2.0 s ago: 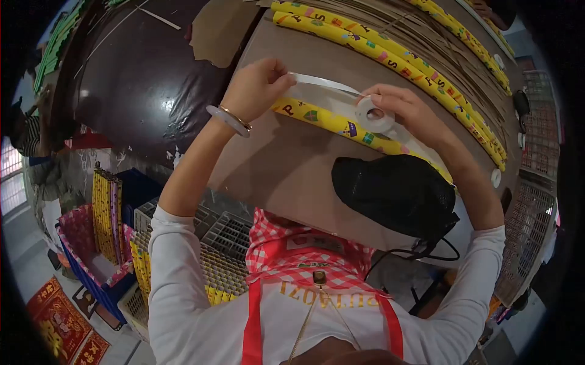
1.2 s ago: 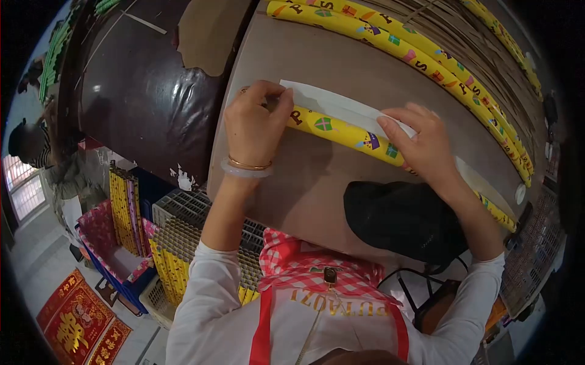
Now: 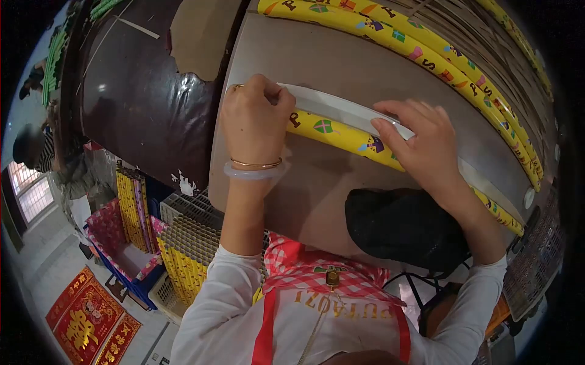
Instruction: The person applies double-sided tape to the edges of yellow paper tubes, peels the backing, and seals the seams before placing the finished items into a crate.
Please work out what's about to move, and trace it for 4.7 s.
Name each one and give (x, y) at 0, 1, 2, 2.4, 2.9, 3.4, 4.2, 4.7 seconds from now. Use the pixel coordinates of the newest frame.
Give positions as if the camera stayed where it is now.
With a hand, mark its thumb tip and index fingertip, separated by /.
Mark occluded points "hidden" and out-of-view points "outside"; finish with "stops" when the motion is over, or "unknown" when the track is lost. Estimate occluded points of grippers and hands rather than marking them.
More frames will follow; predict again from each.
white double-sided tape roll: (399, 130) (397, 126) (388, 121) (388, 121) (386, 121) (386, 122) (386, 120) (392, 124)
left hand: (280, 93)/(274, 95) (283, 91)/(277, 94) (276, 88)/(272, 90) (278, 86)/(264, 90) (277, 88)/(260, 87) (269, 87)/(262, 77) (318, 80)/(311, 70) (359, 106)/(357, 93)
right hand: (384, 127)/(386, 111) (384, 120)/(394, 115) (383, 115)/(391, 114) (382, 115)/(389, 115) (380, 114)/(388, 114) (381, 115)/(387, 114) (380, 116)/(389, 112) (384, 126)/(394, 113)

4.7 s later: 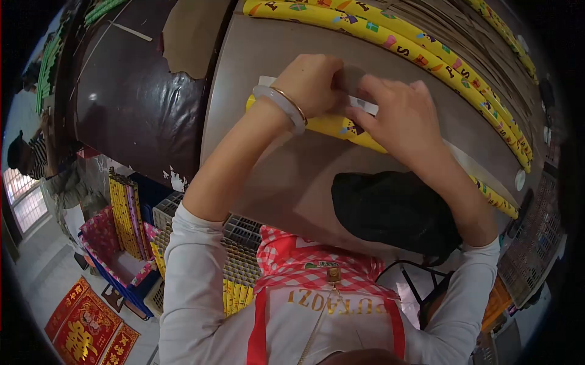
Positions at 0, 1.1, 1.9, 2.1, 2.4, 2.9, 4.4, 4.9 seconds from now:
white double-sided tape roll: (370, 108) (481, 172) (475, 163) (474, 162) (474, 161) (473, 158) (453, 151) (454, 154)
left hand: (338, 94)/(336, 83) (336, 96)/(332, 86) (338, 97)/(334, 85) (338, 97)/(331, 84) (335, 92)/(333, 69) (334, 91)/(381, 112) (372, 128)/(375, 127) (409, 130)/(419, 139)
right hand: (363, 110)/(371, 97) (471, 167)/(473, 163) (464, 157)/(471, 159) (464, 156)/(472, 158) (463, 155)/(472, 154) (463, 154)/(471, 155) (443, 152)/(453, 153) (445, 153)/(453, 154)

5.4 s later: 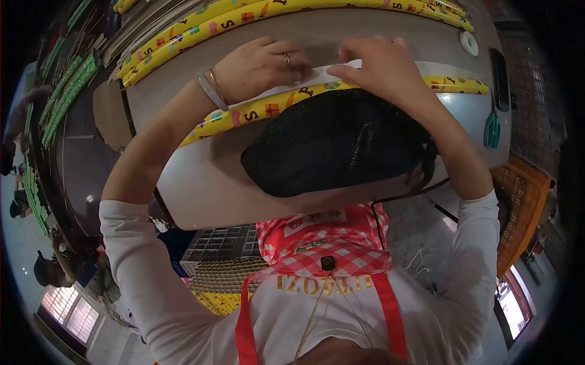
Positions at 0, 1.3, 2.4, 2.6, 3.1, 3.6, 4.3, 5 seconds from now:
white double-sided tape roll: (355, 64) (460, 70) (445, 71) (448, 70) (448, 71) (450, 71) (489, 86) (497, 94)
left hand: (283, 83)/(305, 75) (287, 82)/(311, 71) (267, 90)/(298, 77) (276, 89)/(303, 79) (331, 79)/(356, 78) (402, 73)/(420, 77) (394, 72)/(418, 77) (396, 69)/(416, 77)
right hand: (339, 70)/(351, 61) (446, 70)/(454, 65) (433, 74)/(445, 70) (434, 71)/(447, 68) (436, 73)/(449, 71) (440, 72)/(451, 69) (477, 80)/(478, 77) (488, 87)/(486, 82)

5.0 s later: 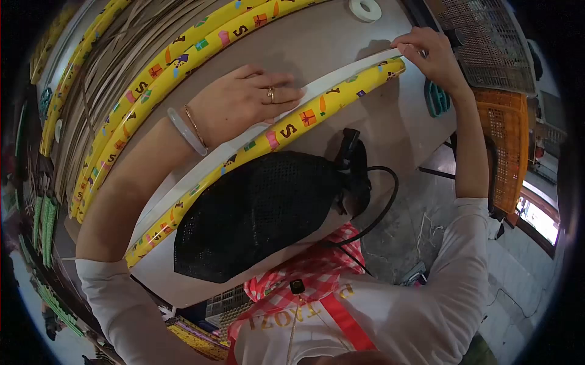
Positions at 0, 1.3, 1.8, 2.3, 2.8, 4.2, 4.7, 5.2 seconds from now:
white double-sided tape roll: (420, 51) (410, 53) (408, 54) (406, 50) (409, 52) (423, 48) stops
teal-handled scissors: (436, 96) (436, 96) (436, 96) (436, 96) (436, 96) (434, 99) (425, 84) (420, 78)
left hand: (265, 111)/(294, 104) (258, 116)/(292, 104) (260, 115)/(289, 105) (277, 106)/(302, 97) (297, 97)/(314, 78) (294, 87)/(363, 62) (317, 75)/(363, 63) (325, 73)/(361, 63)
right hand: (404, 49)/(401, 43) (395, 54)/(399, 44) (394, 53)/(397, 44) (394, 51)/(397, 42) (393, 50)/(394, 27) (434, 111)/(431, 89) (423, 98)/(421, 76) (418, 92)/(418, 71)

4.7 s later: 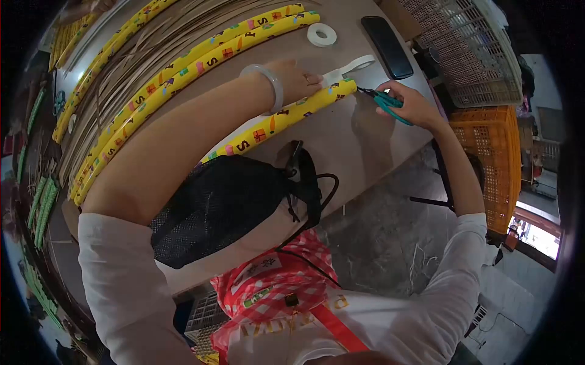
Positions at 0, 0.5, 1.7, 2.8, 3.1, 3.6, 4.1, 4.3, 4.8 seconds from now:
yellow patterned paper tube: (224, 151) (224, 151) (224, 151) (224, 151) (224, 151) (236, 144) (242, 131) (151, 200) (152, 195)
left hand: (278, 98)/(319, 85) (284, 95)/(318, 85) (260, 106)/(318, 85) (264, 107)/(316, 83) (276, 98)/(319, 86) (255, 107)/(279, 87) (134, 217)/(131, 199) (114, 255)/(105, 245) (119, 255)/(109, 253)
right hand: (379, 112)/(380, 93) (374, 107)/(376, 89) (369, 107)/(374, 94) (370, 112)/(380, 96) (381, 120)/(386, 95) (361, 104)/(355, 90) (324, 63)/(325, 62) (312, 94)/(308, 78) (326, 108)/(306, 93)

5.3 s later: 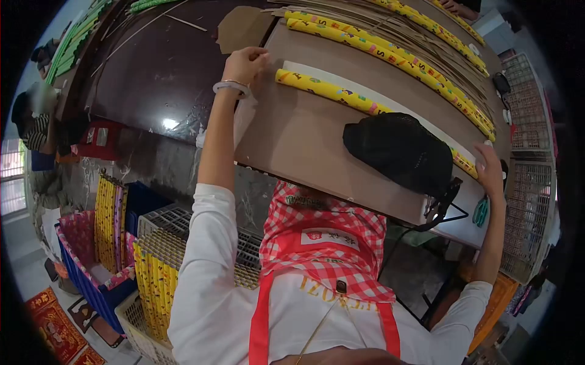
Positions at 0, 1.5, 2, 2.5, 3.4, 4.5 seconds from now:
yellow patterned paper tube: (384, 109) (341, 100) (359, 104) (360, 108) (381, 113) (351, 103)
white tape backing strip: hidden hidden (287, 67) (312, 68) (357, 74) (466, 184)
left hand: (268, 55)/(266, 53) (281, 67)/(281, 70) (281, 67)/(281, 70) (280, 68)/(280, 72) (282, 65)/(275, 74) (264, 52)/(262, 42)
right hand: (478, 161)/(476, 146) (315, 83)/(314, 77) (289, 62)/(292, 58) (285, 65)/(292, 63) (381, 72)/(382, 80) (508, 196)/(510, 190)

